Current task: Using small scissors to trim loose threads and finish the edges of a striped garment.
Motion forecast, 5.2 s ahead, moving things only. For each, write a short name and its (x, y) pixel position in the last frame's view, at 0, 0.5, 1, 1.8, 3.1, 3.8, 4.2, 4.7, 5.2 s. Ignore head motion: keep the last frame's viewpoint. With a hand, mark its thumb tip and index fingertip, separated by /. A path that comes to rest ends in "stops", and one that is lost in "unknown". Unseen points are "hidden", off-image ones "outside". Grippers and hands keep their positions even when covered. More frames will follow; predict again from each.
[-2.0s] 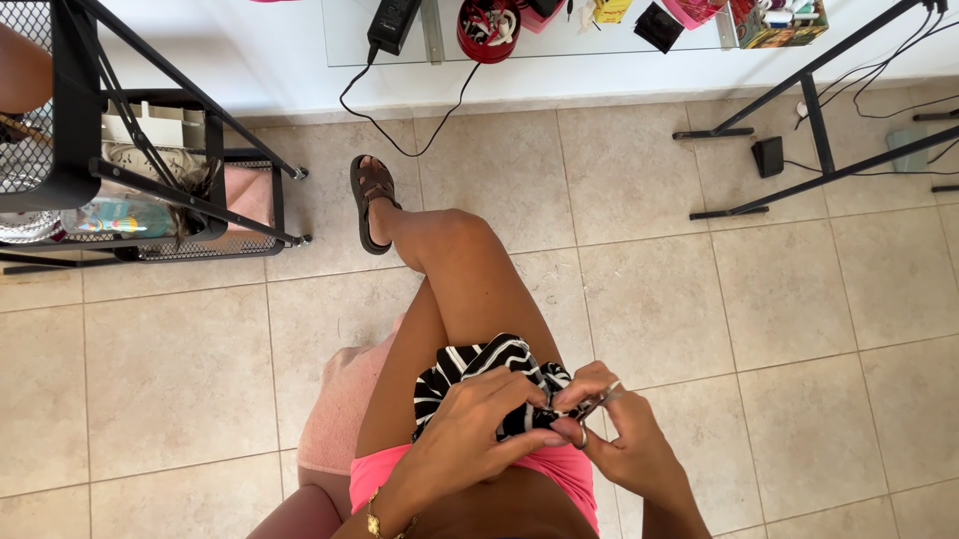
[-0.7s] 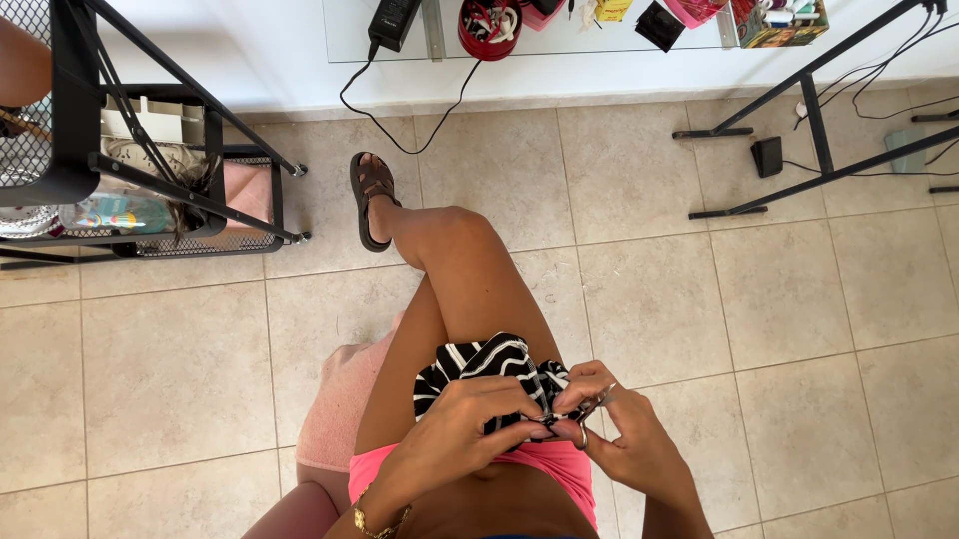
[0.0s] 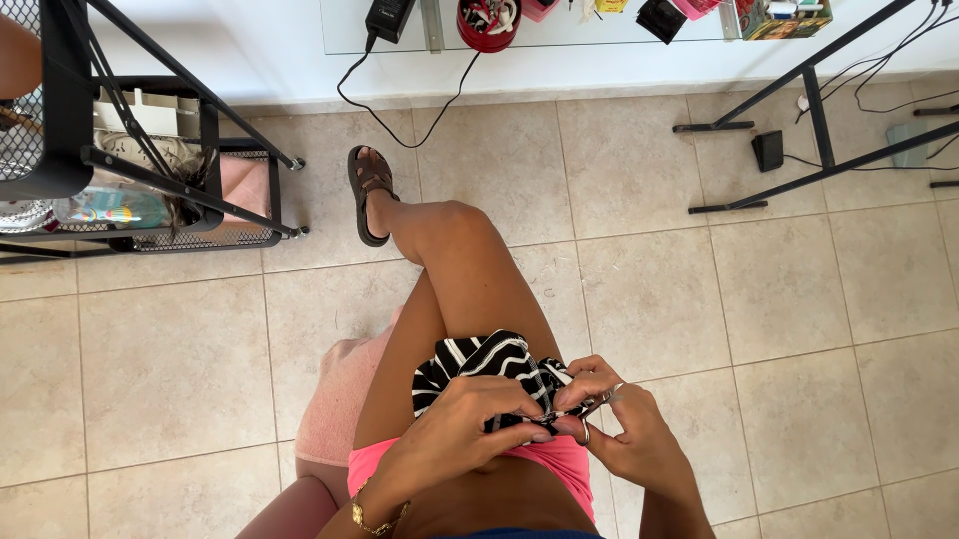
black-and-white striped garment: (491, 377) (491, 377) (490, 377) (489, 387) (502, 398) (498, 383) (491, 376) stops
small metal scissors: (595, 406) (597, 405) (597, 405) (595, 372) (623, 375) (614, 337) (599, 380) (555, 417) (556, 412)
left hand: (548, 433)/(542, 427) (542, 420)/(545, 428) (542, 425)/(541, 421) (540, 414)/(537, 428) (505, 401)/(505, 421) (514, 364)/(529, 378) (509, 360)/(525, 377) (509, 365)/(523, 381) (510, 368)/(526, 382)
right hand: (558, 420)/(565, 410) (561, 422)/(566, 408) (561, 422)/(562, 405) (562, 392)/(567, 377) (592, 401)/(594, 385) (585, 360)/(597, 318) (564, 405)/(558, 377) (521, 474)/(549, 435) (516, 441)/(533, 426)

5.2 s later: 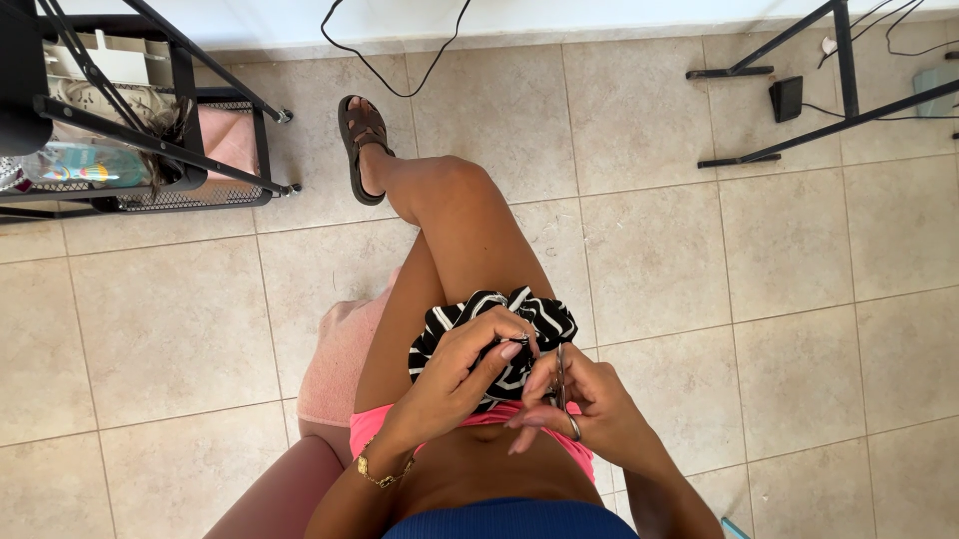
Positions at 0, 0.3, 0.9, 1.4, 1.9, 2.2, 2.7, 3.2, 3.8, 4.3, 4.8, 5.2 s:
small metal scissors: (560, 385) (563, 390) (563, 399) (546, 409) (548, 407) (549, 408) (552, 409) stops
left hand: (513, 342)/(529, 356) (511, 344)/(528, 358) (510, 348)/(531, 361) (506, 353)/(524, 364) (510, 360)/(526, 365) (513, 362)/(532, 366) (519, 366)/(540, 371) (520, 369)/(543, 371) (521, 371)/(543, 375) (525, 373)/(548, 375) (519, 371)/(537, 377) (520, 373)/(540, 378)
right hand: (518, 414)/(536, 399) (527, 448)/(514, 395) (531, 456)/(543, 399) (526, 470)/(519, 414) (534, 462)/(518, 416) (529, 459)/(526, 417) (535, 472)/(526, 421) (538, 467)/(527, 422) (533, 468)/(527, 424) (531, 460)/(531, 424) (542, 473)/(529, 430) (539, 468)/(530, 428)

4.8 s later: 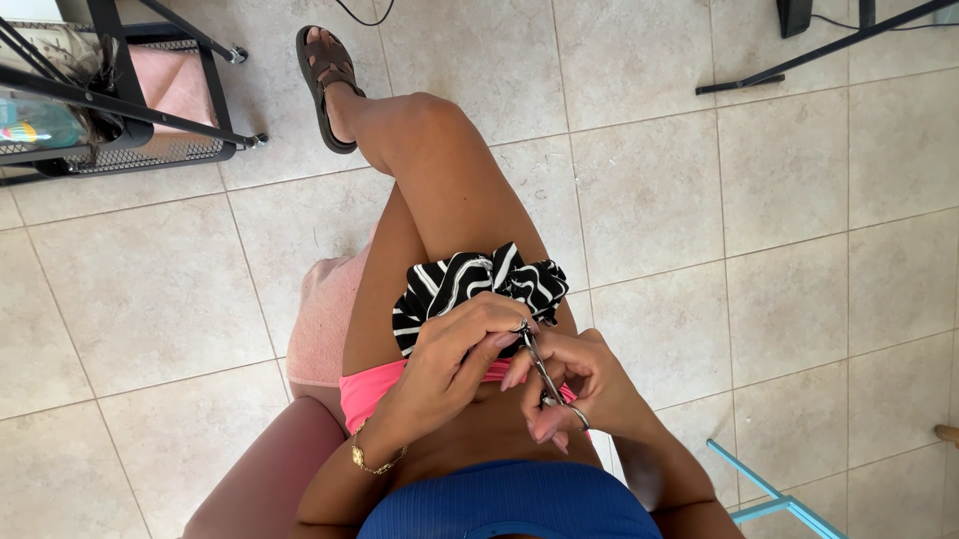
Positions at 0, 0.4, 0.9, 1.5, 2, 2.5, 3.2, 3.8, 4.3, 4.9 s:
black-and-white striped garment: (479, 290) (480, 289) (480, 291) (480, 291) (481, 290) (480, 292) (476, 297) (484, 305) (510, 320) (495, 320)
small metal scissors: (542, 371) (544, 370) (544, 370) (546, 372) (548, 374) (548, 368) (613, 293) (586, 319) (642, 316) (653, 305)
left hand: (503, 329)/(523, 334) (505, 332)/(526, 335) (506, 332)/(524, 334) (507, 334)/(528, 335) (507, 332)/(530, 334) (506, 335)/(531, 335) (512, 327)/(528, 329) (529, 309)/(529, 319) (508, 289)/(508, 298) (464, 290)/(468, 286)
right hand: (531, 434)/(517, 389) (527, 429)/(518, 386) (529, 431)/(519, 389) (530, 430)/(521, 388) (527, 435)/(521, 393) (521, 419)/(526, 388) (576, 336)/(574, 279) (532, 319)/(544, 317) (590, 300)/(601, 298) (601, 294)/(612, 290)

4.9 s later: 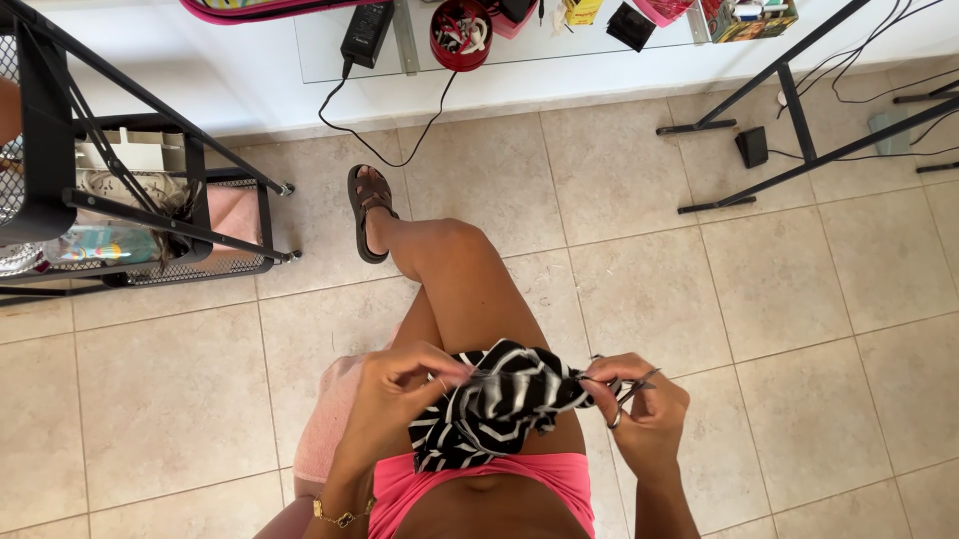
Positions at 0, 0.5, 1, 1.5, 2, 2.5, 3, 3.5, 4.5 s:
black-and-white striped garment: (490, 406) (482, 408) (500, 415) (496, 405) (506, 410) (512, 399) (522, 433) (505, 400) (492, 392)
small metal scissors: (629, 392) (584, 419) (601, 427) (627, 398) (630, 403) (651, 403) (711, 460) (631, 396) (608, 393)
left hand: (463, 378)/(467, 374) (517, 314)/(508, 310) (705, 261)/(725, 259) (584, 256)/(599, 267) (543, 398)/(541, 381) (496, 420)/(487, 407) (474, 467)/(450, 456) (450, 391)/(457, 393) (452, 372)/(459, 372)
right hand: (584, 383)/(592, 378) (539, 414)/(547, 412) (558, 418)/(566, 418) (583, 386)/(592, 389) (576, 393)/(588, 389) (602, 384)/(614, 385) (659, 435)/(665, 445) (583, 385)/(593, 382) (553, 396)/(564, 382)

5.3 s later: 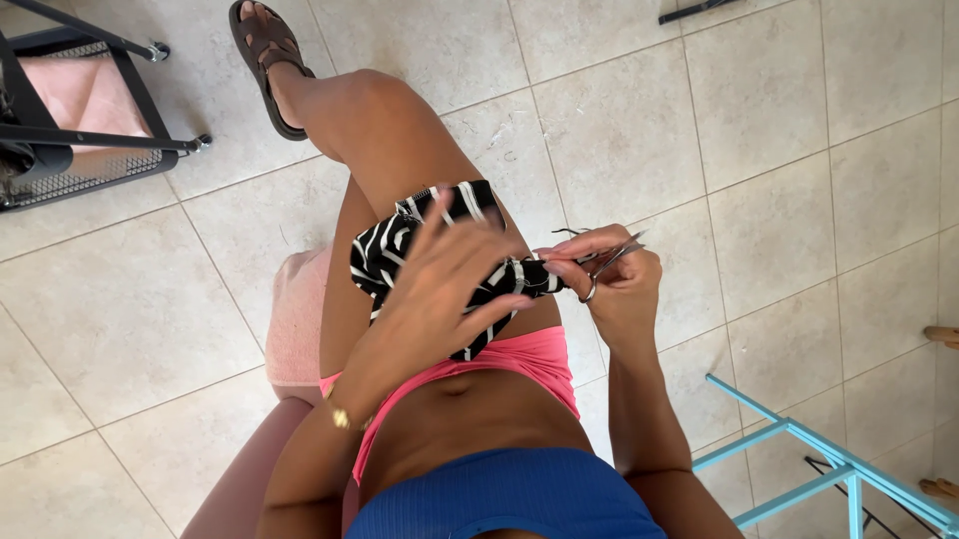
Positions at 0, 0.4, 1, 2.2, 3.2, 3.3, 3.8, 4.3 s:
small metal scissors: (613, 258) (624, 243) (599, 271) (591, 271) (671, 236) (672, 224) (620, 243) (515, 294)
left hand: (538, 297)/(523, 249) (490, 255)/(505, 269) (482, 252)/(502, 266) (529, 278)/(533, 267) (512, 294)/(524, 283) (511, 293)/(528, 280) (493, 233)/(502, 229) (495, 248)/(497, 248)
right hand: (545, 262)/(563, 251) (566, 221)/(586, 221) (530, 277)/(564, 249) (529, 272)/(525, 250) (612, 211)/(625, 208) (614, 193)/(621, 195) (567, 288)/(558, 253) (523, 331)/(491, 349)

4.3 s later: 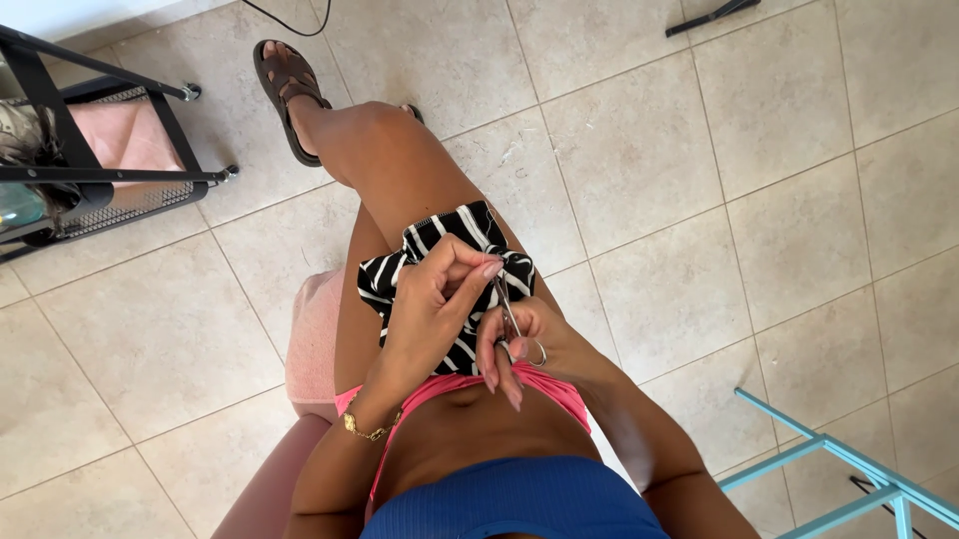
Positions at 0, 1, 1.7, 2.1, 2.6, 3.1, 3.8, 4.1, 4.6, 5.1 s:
black-and-white striped garment: (450, 286) (457, 316) (462, 312) (447, 302) (457, 295) (448, 296) (437, 287) stops
small metal scissors: (508, 311) (574, 269) (601, 278) (573, 288) (630, 283) (519, 218) (511, 219) (487, 232) (505, 228) (508, 261)
left hand: (487, 268)/(490, 268) (582, 207)/(565, 208) (586, 268)/(539, 279) (491, 302)/(490, 294) (494, 307)/(495, 306) (428, 241)/(439, 236) (426, 239)/(450, 228) (429, 243)/(457, 231) (451, 265)/(462, 242) (437, 238)/(463, 254)
right hand: (514, 348)/(487, 366) (528, 278)/(543, 263) (562, 274)/(588, 271) (524, 302)/(534, 258) (563, 287)/(582, 269) (474, 211)/(484, 207) (453, 214)/(467, 212) (434, 226)/(445, 232) (443, 233)/(470, 233) (460, 255)/(485, 266)

